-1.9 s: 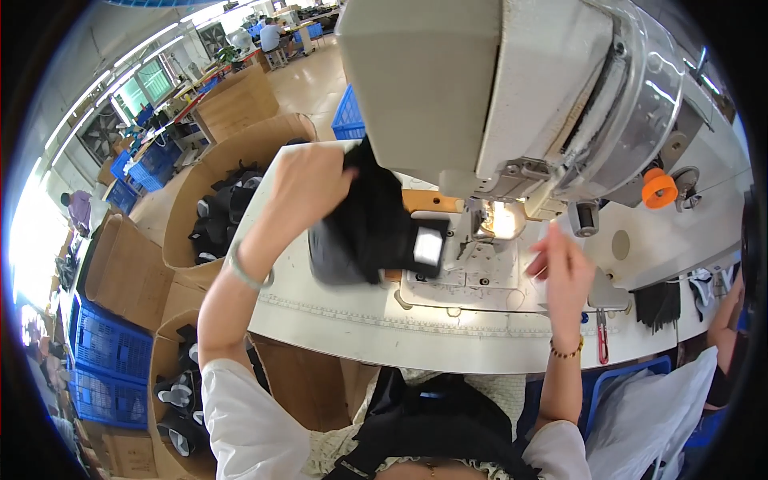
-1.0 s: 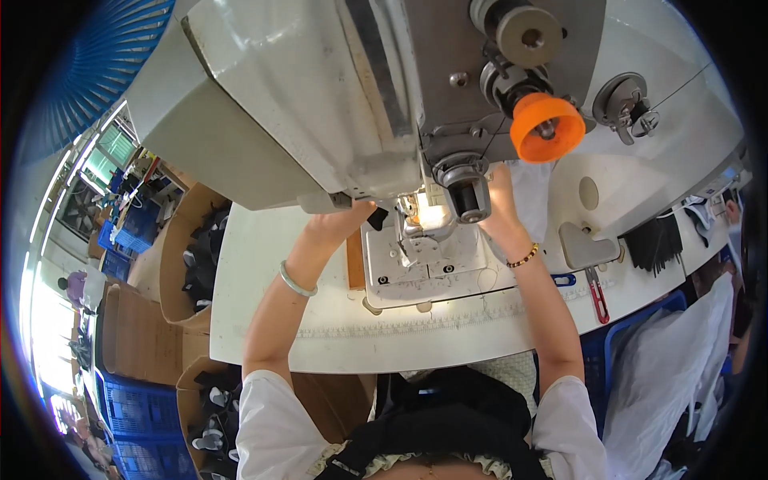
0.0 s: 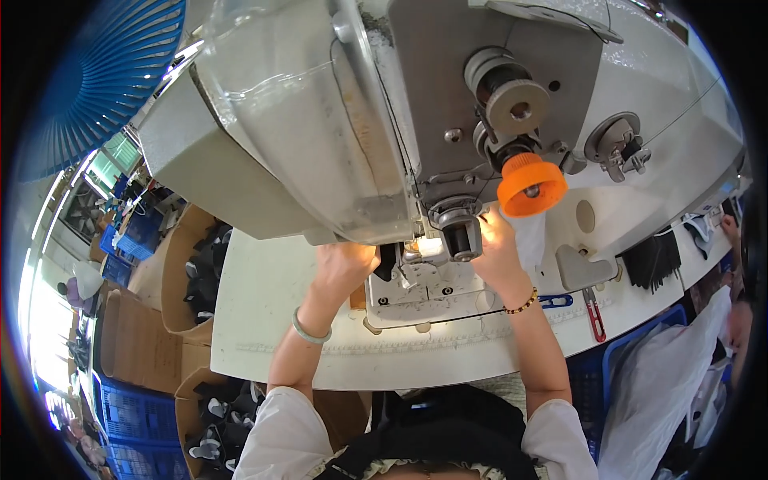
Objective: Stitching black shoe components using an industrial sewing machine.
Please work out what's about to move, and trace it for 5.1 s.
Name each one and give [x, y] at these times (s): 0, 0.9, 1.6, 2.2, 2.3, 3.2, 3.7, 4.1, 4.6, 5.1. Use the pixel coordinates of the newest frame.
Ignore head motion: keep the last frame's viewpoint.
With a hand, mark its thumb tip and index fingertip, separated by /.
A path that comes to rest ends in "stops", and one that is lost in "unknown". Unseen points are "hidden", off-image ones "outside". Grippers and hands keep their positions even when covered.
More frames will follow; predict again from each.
black shoe upper: [388, 258] [393, 255] [410, 270] [409, 267] [410, 266] [400, 273] [411, 261] [406, 260] [397, 276] [397, 262]
left hand: [366, 248]/[369, 233] [365, 252]/[378, 227] [371, 266]/[381, 241] [371, 265]/[385, 239] [371, 265]/[386, 240] [369, 269]/[384, 244] [375, 261]/[384, 241] [375, 256]/[380, 242] [374, 259]/[381, 245] [375, 260]/[388, 247]
right hand: [462, 229]/[452, 217] [463, 245]/[444, 235] [476, 263]/[450, 259] [478, 265]/[444, 259] [469, 266]/[460, 263] [470, 271]/[456, 262] [479, 261]/[457, 246] [469, 262]/[456, 237] [474, 261]/[451, 241] [471, 256]/[459, 242]

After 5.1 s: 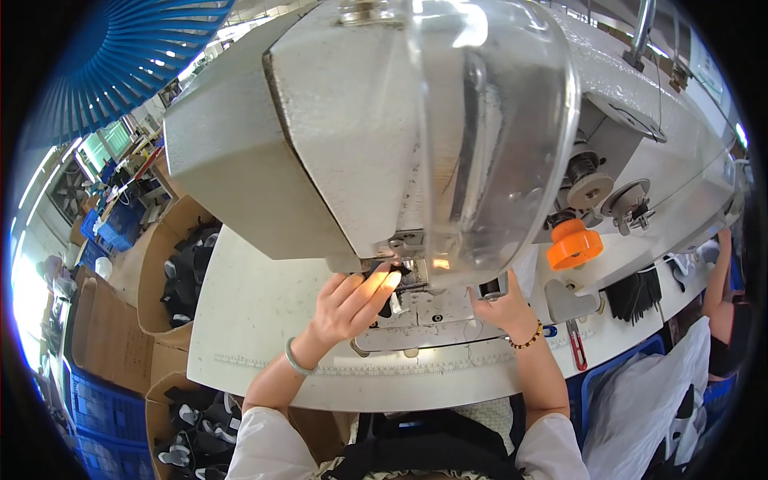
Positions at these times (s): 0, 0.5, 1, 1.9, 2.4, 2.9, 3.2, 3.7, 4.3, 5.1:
black shoe upper: [394, 288] [392, 286] [391, 286] [389, 286] [387, 282] [438, 248] [452, 261] [387, 264] [411, 279] [415, 291]
left hand: [371, 284]/[387, 273] [381, 269]/[386, 270] [378, 270]/[383, 268] [379, 273]/[385, 269] [368, 258]/[372, 245] [359, 240]/[368, 230] [361, 237]/[367, 222] [367, 260]/[381, 242] [374, 280]/[396, 260] [373, 290]/[399, 267]
right hand: [466, 286]/[457, 273] [460, 279]/[459, 256] [468, 279]/[458, 266] [471, 277]/[459, 265] [451, 251]/[467, 225] [435, 222]/[435, 209] [447, 226]/[448, 216] [456, 254]/[452, 240] [467, 263]/[460, 258] [474, 276]/[473, 274]

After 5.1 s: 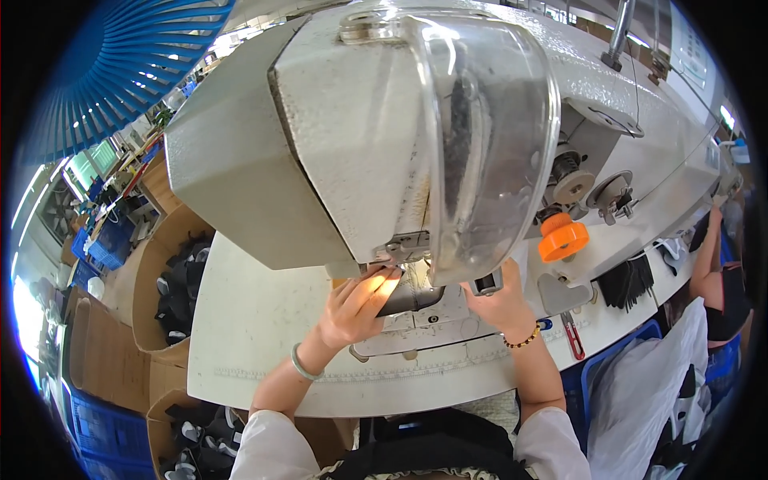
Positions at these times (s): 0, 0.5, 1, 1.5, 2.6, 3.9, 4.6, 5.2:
black shoe upper: [410, 294] [408, 294] [408, 292] [406, 288] [402, 282] [396, 284] [379, 275] [354, 287]
blue-handled thread snips: [544, 324] [544, 324] [544, 324] [544, 324] [544, 324] [544, 324] [544, 324] [526, 326]
left hand: [369, 295]/[393, 271] [370, 294]/[389, 273] [376, 293]/[391, 273] [372, 291]/[388, 269] [376, 283]/[389, 278] [371, 288]/[389, 282] [359, 268]/[370, 268] [358, 312]/[372, 307]
right hand: [467, 275]/[466, 273] [464, 275]/[463, 274] [467, 276]/[465, 274] [459, 273]/[441, 264] [432, 297]/[432, 277] [433, 281]/[437, 267] [425, 239]/[427, 240] [526, 341]/[521, 326]

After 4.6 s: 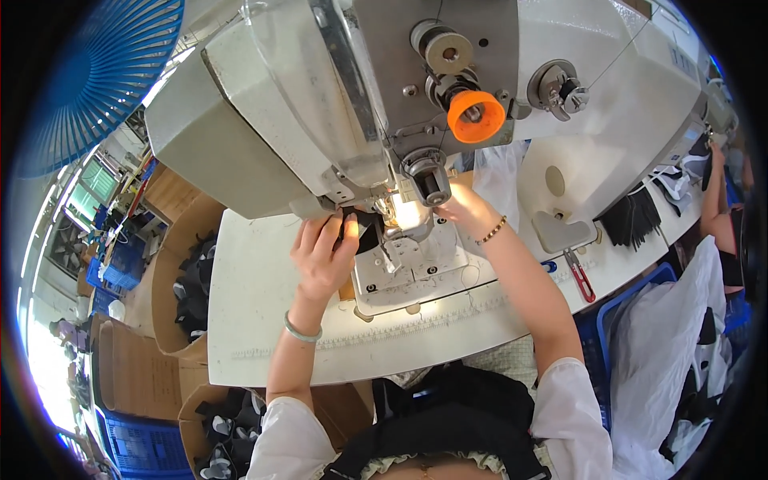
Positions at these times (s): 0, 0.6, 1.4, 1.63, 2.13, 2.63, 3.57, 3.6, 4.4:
black shoe upper: [366, 230] [342, 245] [333, 245] [331, 243] [323, 244] [288, 263] [273, 276] stops
blue-handled thread snips: [548, 266] [527, 270] [388, 259] [373, 261] [373, 261] [432, 225] [427, 270] [424, 271] [416, 224]
left hand: [345, 226]/[354, 224] [350, 268]/[360, 260] [349, 275]/[360, 274] [351, 277]/[360, 273] [351, 281]/[362, 277] [278, 311]/[271, 307] [297, 314]/[296, 311] [298, 313]/[298, 311] [328, 306]/[334, 300]
right hand: [408, 191]/[409, 192] [531, 287]/[524, 272] [391, 271]/[396, 260] [377, 263]/[390, 255] [377, 270]/[396, 263] [414, 249]/[412, 196] [420, 255]/[412, 279] [418, 255]/[409, 279] [418, 244]/[418, 219]

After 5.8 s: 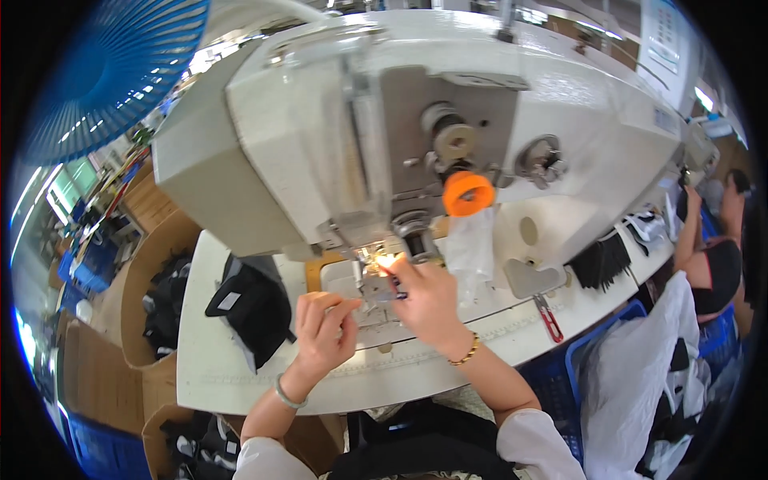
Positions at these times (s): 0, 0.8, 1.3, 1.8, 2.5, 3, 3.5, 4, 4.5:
blue-handled thread snips: [394, 281] [433, 290] [445, 277] [432, 258] [422, 265] [442, 298] [416, 355] [443, 327] [468, 314]
gold bobbin with black thread: hidden hidden hidden hidden hidden [404, 294] [416, 304] [426, 313] [452, 298]
silver bobbin case: hidden hidden hidden hidden hidden [410, 291] [412, 310] [415, 327] [409, 326]
left hand: [346, 313]/[357, 301] [346, 316]/[357, 304] [347, 321]/[357, 315] [347, 318]/[355, 312] [340, 314]/[346, 306] [375, 321]/[381, 302] [395, 330]/[403, 322] [405, 326]/[414, 317] [404, 327]/[405, 323]
right hand: [393, 285]/[393, 270] [428, 258]/[425, 285] [420, 263]/[422, 277] [418, 263]/[430, 258] [423, 265]/[413, 257] [418, 298]/[413, 288] [419, 347]/[398, 321] [430, 318]/[416, 308] [454, 304]/[443, 292]

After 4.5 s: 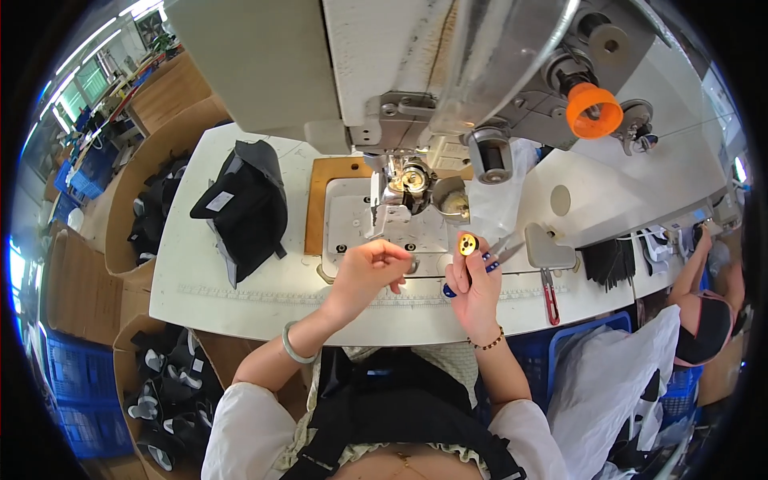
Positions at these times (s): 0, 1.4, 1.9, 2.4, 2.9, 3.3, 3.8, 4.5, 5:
blue-handled thread snips: [480, 266] [447, 270] [420, 275] [445, 270] [421, 288] [472, 273] [443, 271] [455, 264] [462, 271]
gold bobbin with black thread: [467, 245] [394, 256] [391, 257] [391, 255] [399, 260] [393, 257] [397, 261] [398, 262] [407, 265]
silver bobbin case: [410, 264] [391, 286] stops
left hand: [406, 264]/[407, 260] [387, 260]/[395, 245] [381, 263]/[388, 247] [385, 266]/[388, 248] [395, 268]/[400, 248] [389, 264]/[394, 246] [392, 270]/[396, 247] [393, 269]/[390, 238] [403, 277]/[397, 247]
right hand: [469, 252]/[459, 236] [425, 280]/[430, 253] [411, 284]/[427, 248] [420, 279]/[427, 256] [413, 274]/[417, 254] [440, 259]/[452, 243] [415, 270]/[418, 253] [417, 272]/[422, 252] [446, 276]/[440, 269]

